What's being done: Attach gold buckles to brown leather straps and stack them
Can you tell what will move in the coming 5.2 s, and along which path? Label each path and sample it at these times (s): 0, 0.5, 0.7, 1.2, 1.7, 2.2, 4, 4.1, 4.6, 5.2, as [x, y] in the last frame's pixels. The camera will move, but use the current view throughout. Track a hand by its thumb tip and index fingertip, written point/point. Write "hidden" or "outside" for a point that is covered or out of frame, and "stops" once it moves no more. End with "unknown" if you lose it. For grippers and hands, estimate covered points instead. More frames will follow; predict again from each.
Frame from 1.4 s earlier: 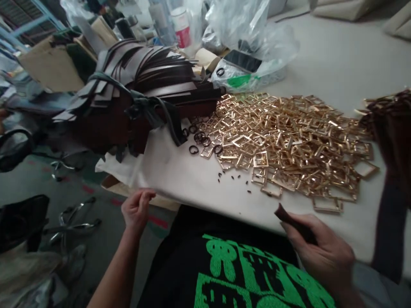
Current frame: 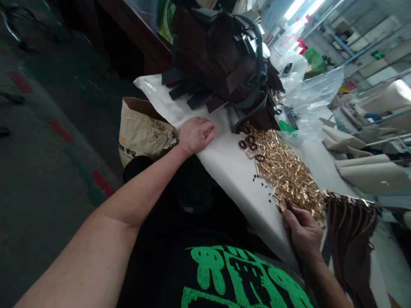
brown leather strap: [293, 212] [291, 204] [291, 202] [295, 208] [302, 243] [309, 246] hidden [274, 236] [293, 238] [293, 240]
left hand: [214, 130]/[213, 131] [208, 128]/[210, 130] [206, 114]/[211, 116] [206, 118]/[209, 120] [236, 140]/[233, 142] [256, 152]/[252, 153] unknown
right hand: [284, 209]/[286, 208] [282, 203]/[285, 204] [283, 203]/[285, 204] [287, 206]/[286, 206] [295, 237]/[290, 235] [301, 241]/[294, 238] unknown

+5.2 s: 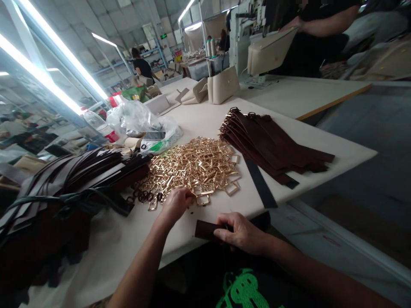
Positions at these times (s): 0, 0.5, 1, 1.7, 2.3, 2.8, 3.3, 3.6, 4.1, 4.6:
brown leather strap: [211, 231] [210, 230] [192, 233] [192, 235] [187, 235] [186, 236] [184, 239] [183, 238] [182, 237] [182, 233]
gold rectangular buckle: [193, 198] [190, 208] [170, 224] [191, 235] [189, 235] [188, 237] [186, 241] [185, 242] [184, 239] [185, 237]
left hand: [191, 198]/[194, 200] [186, 201]/[185, 204] [160, 223]/[161, 224] [185, 236]/[185, 239] [181, 235]/[177, 233] [182, 232]/[175, 223] [179, 236]/[176, 231] [178, 235]/[177, 233] [176, 234]/[175, 230] [177, 234]/[173, 225]
right hand: [215, 233]/[220, 236] [213, 231]/[217, 235] [192, 231]/[198, 237] [193, 236]/[194, 243] [194, 246]/[193, 251] [194, 243]/[191, 246] [189, 243]/[190, 243] [188, 243]/[190, 243] [187, 242]/[192, 242] [185, 238]/[189, 238]

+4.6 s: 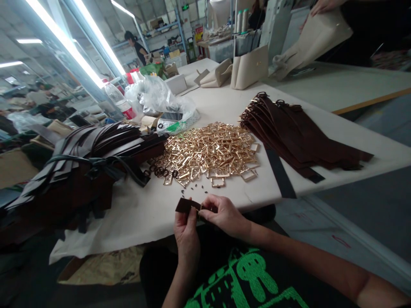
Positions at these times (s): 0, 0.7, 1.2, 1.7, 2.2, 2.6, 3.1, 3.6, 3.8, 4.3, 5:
brown leather strap: [198, 207] [201, 208] [200, 214] [203, 221] [205, 234] [203, 244] [202, 240] [201, 244] [201, 246] [201, 242] [201, 242]
gold rectangular buckle: [200, 211] [202, 212] [203, 218] [209, 227] [213, 237] [210, 247] [209, 244] [208, 247] [209, 250] [208, 244] [207, 238]
left hand: [193, 207]/[188, 199] [196, 208]/[194, 201] [196, 212]/[195, 209] [203, 224]/[202, 220] [208, 236]/[204, 232] [208, 247]/[205, 244] [202, 244]/[202, 245] [200, 247]/[198, 245] [201, 249]/[198, 248] [201, 245]/[199, 244] [200, 241]/[198, 243]
right hand: [200, 212]/[204, 213] [202, 215]/[205, 222] [202, 220]/[203, 225] [208, 225]/[209, 236] [216, 239]/[216, 243] [213, 247]/[218, 257] [208, 243]/[216, 253] [205, 247]/[213, 258] [205, 244]/[215, 256] [211, 247]/[217, 253] [210, 247]/[211, 248]

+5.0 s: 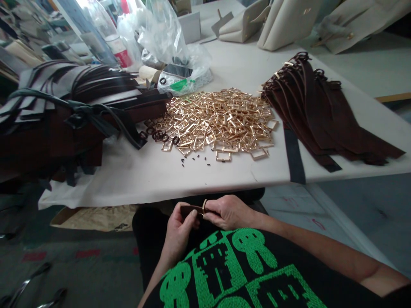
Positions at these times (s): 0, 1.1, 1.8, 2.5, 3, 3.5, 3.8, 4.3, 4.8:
brown leather strap: [196, 210] [198, 212] [210, 232] [196, 152] [197, 139] [201, 133] [206, 129] [208, 128] [205, 131]
gold rectangular buckle: [204, 208] [202, 206] [213, 228] [197, 183] [201, 169] [212, 159] [213, 154] [212, 155] [208, 160]
small dark leather loop: hidden hidden hidden [176, 139] [176, 139] [176, 139] [176, 139] [186, 140] [201, 149]
left hand: [197, 210]/[193, 211] [197, 218]/[194, 199] [215, 228]/[211, 228] [199, 182]/[199, 179] [204, 174]/[206, 167] [200, 168]/[200, 168] [173, 143]/[172, 145] [187, 141]/[185, 146] [198, 152]/[197, 157]
right hand: [206, 216]/[206, 217] [204, 213]/[204, 216] [212, 215]/[222, 214] [204, 191]/[206, 183] [200, 167]/[193, 171] [208, 156]/[203, 162] [214, 150]/[206, 157] [214, 149]/[206, 159] [209, 153]/[204, 162]

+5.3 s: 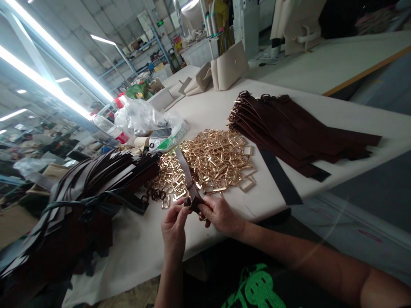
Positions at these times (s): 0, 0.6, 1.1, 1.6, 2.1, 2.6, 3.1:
small dark leather loop: [187, 203] [194, 202] [196, 199] [194, 205] [194, 206] [193, 208] [198, 213]
left hand: [187, 207]/[188, 214] [192, 208]/[187, 197] [194, 201]/[189, 197] [188, 204]/[193, 200] [194, 213]/[190, 211] [191, 211]/[188, 205] [200, 214]/[199, 211]
right hand: [197, 206]/[198, 212] [198, 204]/[200, 211] [197, 206]/[197, 211] [197, 207]/[199, 213] [197, 206]/[200, 213] [197, 212]/[200, 217] [204, 223]/[206, 220]

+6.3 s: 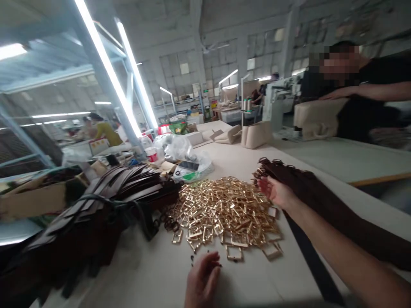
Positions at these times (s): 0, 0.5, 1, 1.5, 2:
brown leather strap: hidden hidden [135, 207] [144, 206] [188, 187]
right hand: [258, 175]/[257, 180] [161, 202]/[159, 198] [163, 207]/[160, 200] [179, 193]/[175, 188] [210, 176]/[210, 172]

